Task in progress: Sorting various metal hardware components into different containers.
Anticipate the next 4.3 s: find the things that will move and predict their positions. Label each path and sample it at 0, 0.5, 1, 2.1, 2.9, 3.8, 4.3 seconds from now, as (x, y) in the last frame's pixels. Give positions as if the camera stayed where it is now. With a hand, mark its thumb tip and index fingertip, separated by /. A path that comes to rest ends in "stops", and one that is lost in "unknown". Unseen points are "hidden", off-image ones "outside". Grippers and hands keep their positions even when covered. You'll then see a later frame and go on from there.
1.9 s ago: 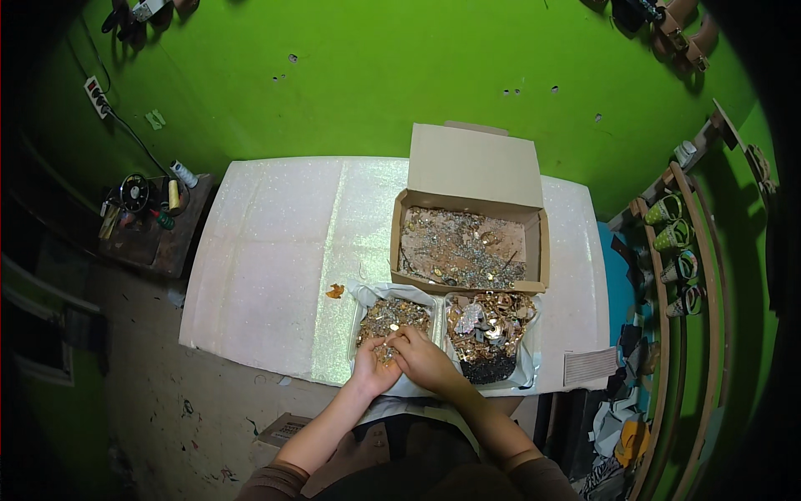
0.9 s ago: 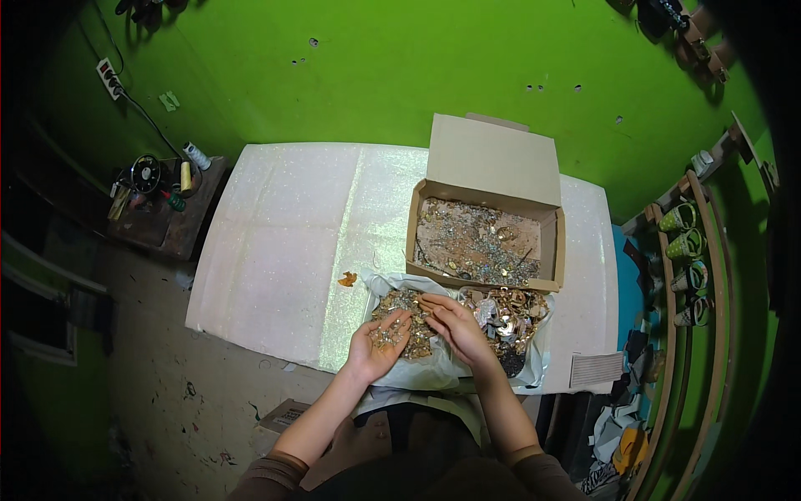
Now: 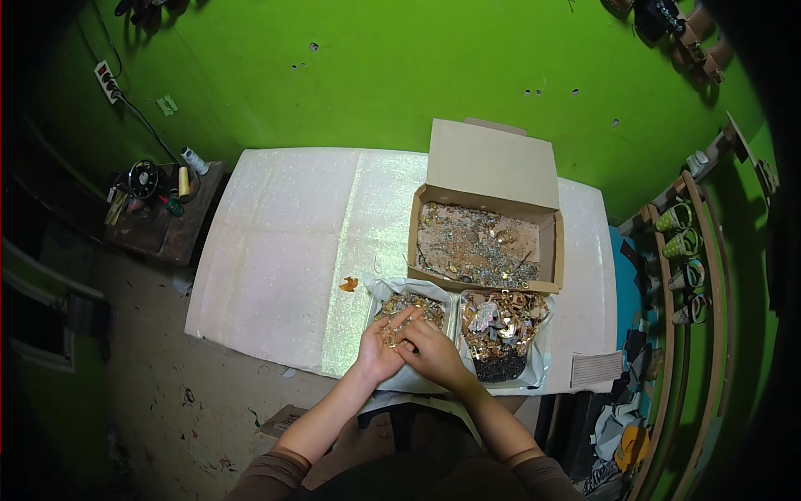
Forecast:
handful of small metal rivets: (390, 334) (390, 333) (395, 327) (406, 323) (430, 336) (398, 328) (410, 335)
left hand: (389, 319)/(413, 308) (387, 317)/(411, 308) (386, 309)/(406, 300) (390, 304)/(412, 296) (368, 306)/(391, 294) (386, 309)/(409, 301) (395, 314)/(415, 303)
right hand: (403, 349)/(402, 336) (411, 323)/(412, 313) (417, 328)/(421, 311) (430, 309)/(414, 302) (437, 317)/(424, 315) (428, 318)/(412, 309) (420, 313)/(408, 309)

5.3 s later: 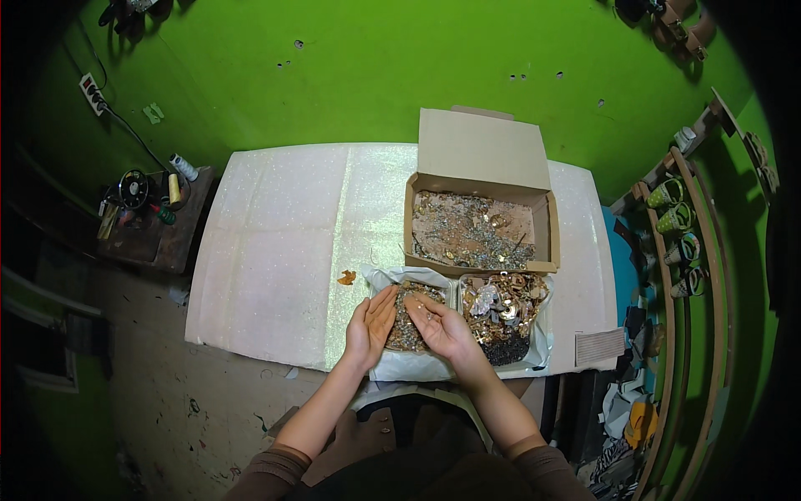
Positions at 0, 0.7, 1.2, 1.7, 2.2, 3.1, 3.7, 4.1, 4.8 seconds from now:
left hand: (368, 299)/(390, 288) (389, 294)/(405, 282) (375, 282)/(399, 272) (382, 284)/(403, 273) (411, 312)/(412, 281) (406, 303)/(408, 275) (468, 272)/(465, 254) (454, 274)/(449, 261) (449, 279)/(447, 267)
right hand: (429, 301)/(417, 296) (431, 307)/(421, 299) (421, 315)/(417, 294) (398, 327)/(406, 297) (465, 299)/(424, 282) (480, 301)/(445, 294) (527, 260)/(516, 253) (469, 263)/(456, 256) (471, 260)/(464, 257)

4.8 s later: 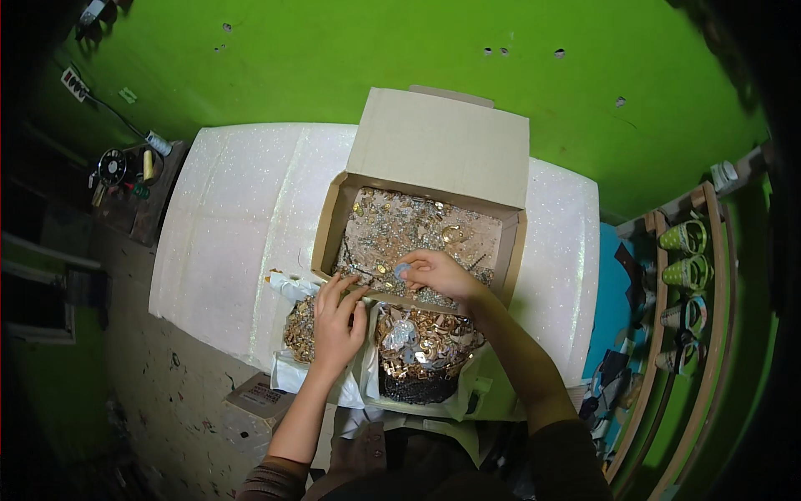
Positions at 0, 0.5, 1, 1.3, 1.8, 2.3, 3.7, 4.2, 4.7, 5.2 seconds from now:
white plastic-lined tray of small gold hardware: (320, 336) (320, 336) (320, 336) (320, 336) (320, 336) (332, 337) (268, 328) (201, 292) (181, 298) (169, 299)
round silver metal ornament: (400, 269) (411, 310) (374, 330) (375, 300) (201, 298) stops
left hand: (361, 304)/(364, 290) (316, 343)/(322, 331) (300, 362)/(304, 350) (308, 365)/(311, 352) (315, 373)/(317, 359) (320, 321)/(314, 308) (245, 324)/(242, 322) (193, 306)/(191, 305) (182, 321)/(180, 323) (170, 314)/(163, 305)
right hand: (404, 280)/(400, 273) (403, 327)/(400, 314) (351, 358)/(350, 347) (349, 340)/(351, 323) (379, 361)/(378, 346) (340, 339)/(337, 327) (304, 329)/(318, 329) (224, 282)/(229, 276) (197, 276)/(199, 270) (187, 302)/(174, 281)

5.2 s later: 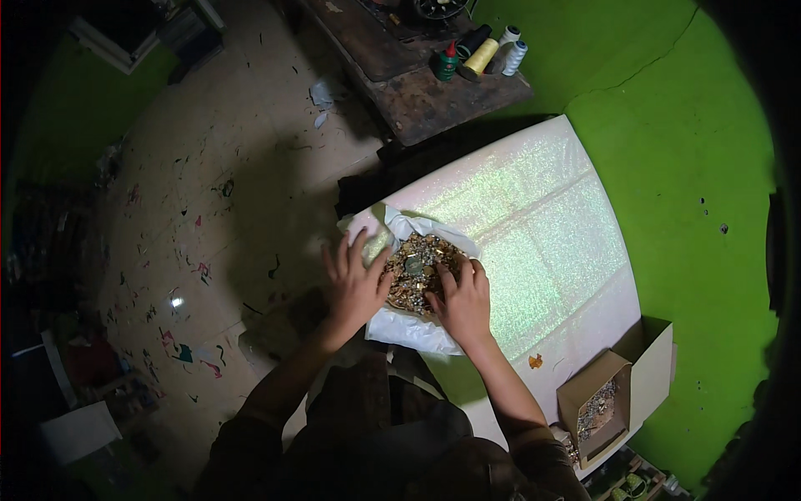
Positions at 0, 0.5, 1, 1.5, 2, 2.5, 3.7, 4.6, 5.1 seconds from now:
white plastic-lined tray of small gold hardware: (422, 276) (418, 274) (419, 273) (420, 277) (420, 274) (413, 261) (385, 243) stops
round silver metal ornament: (413, 266) (413, 266) (409, 259) (437, 277) hidden hidden (387, 253) hidden hidden
left hand: (388, 274)/(385, 252) (392, 279)/(394, 259) (386, 281)/(390, 264) (401, 283)/(404, 268) (397, 274)/(391, 253) (374, 260)/(370, 243) (368, 275)/(360, 254) (367, 265)/(363, 247) (386, 261)/(384, 245)
right hand: (435, 295)/(446, 262) (439, 277)/(440, 266) (411, 262)/(417, 250) (433, 286)/(435, 272) (439, 285)/(442, 276) (433, 260)/(432, 251) (405, 249)/(392, 244) (398, 239)/(392, 234) (416, 244)/(403, 244)

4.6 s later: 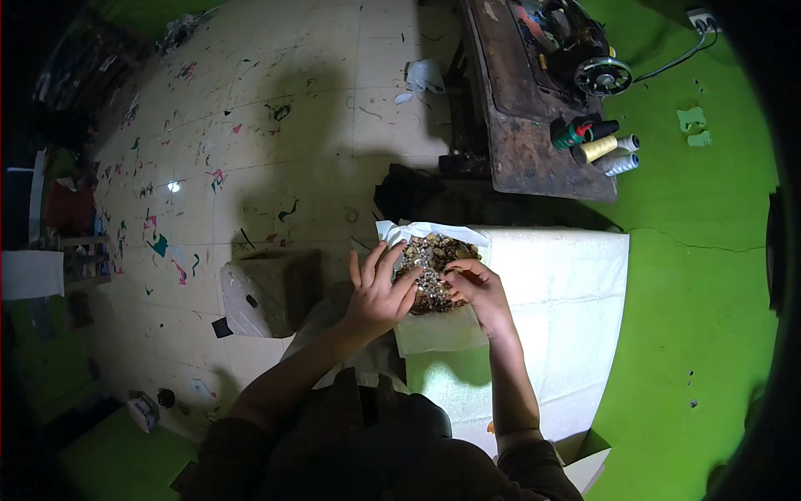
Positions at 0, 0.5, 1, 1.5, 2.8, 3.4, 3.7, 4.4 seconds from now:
left hand: (413, 288)/(418, 269) (434, 296)/(440, 279) (430, 291)/(428, 280) (434, 293)/(442, 273) (412, 259)/(437, 262) (417, 265)/(440, 267) (434, 277)/(451, 262) (412, 307)/(434, 301)
right hand: (453, 278)/(448, 270) (465, 292)/(453, 284) (470, 293)/(457, 278) (452, 297)/(453, 265) (476, 286)/(456, 270) (474, 304)/(467, 274) (476, 306)/(480, 279) (470, 323)/(485, 311)

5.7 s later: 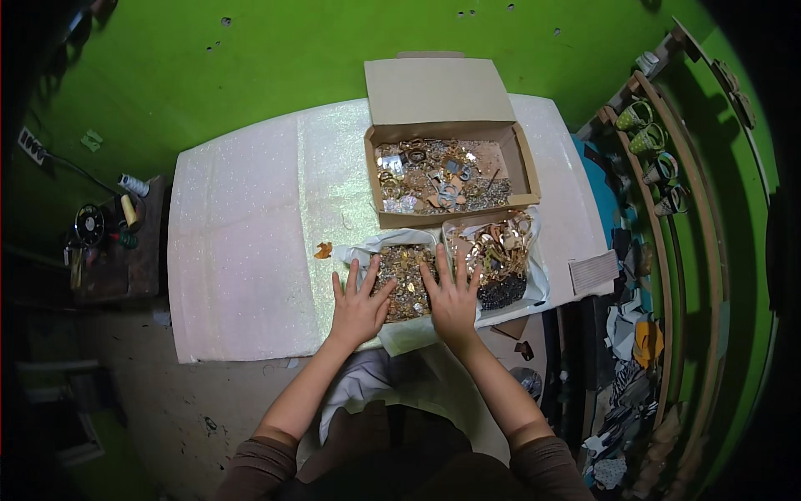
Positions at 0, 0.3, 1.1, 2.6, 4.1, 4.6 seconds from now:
white plastic-lined tray of small gold hardware: (403, 283) (409, 273) (416, 269) stops
right hand: (437, 288)/(425, 264) (443, 280)/(436, 259) (469, 267)/(462, 253) (405, 226)/(397, 211) (452, 201)/(443, 200) (480, 188)/(476, 187)

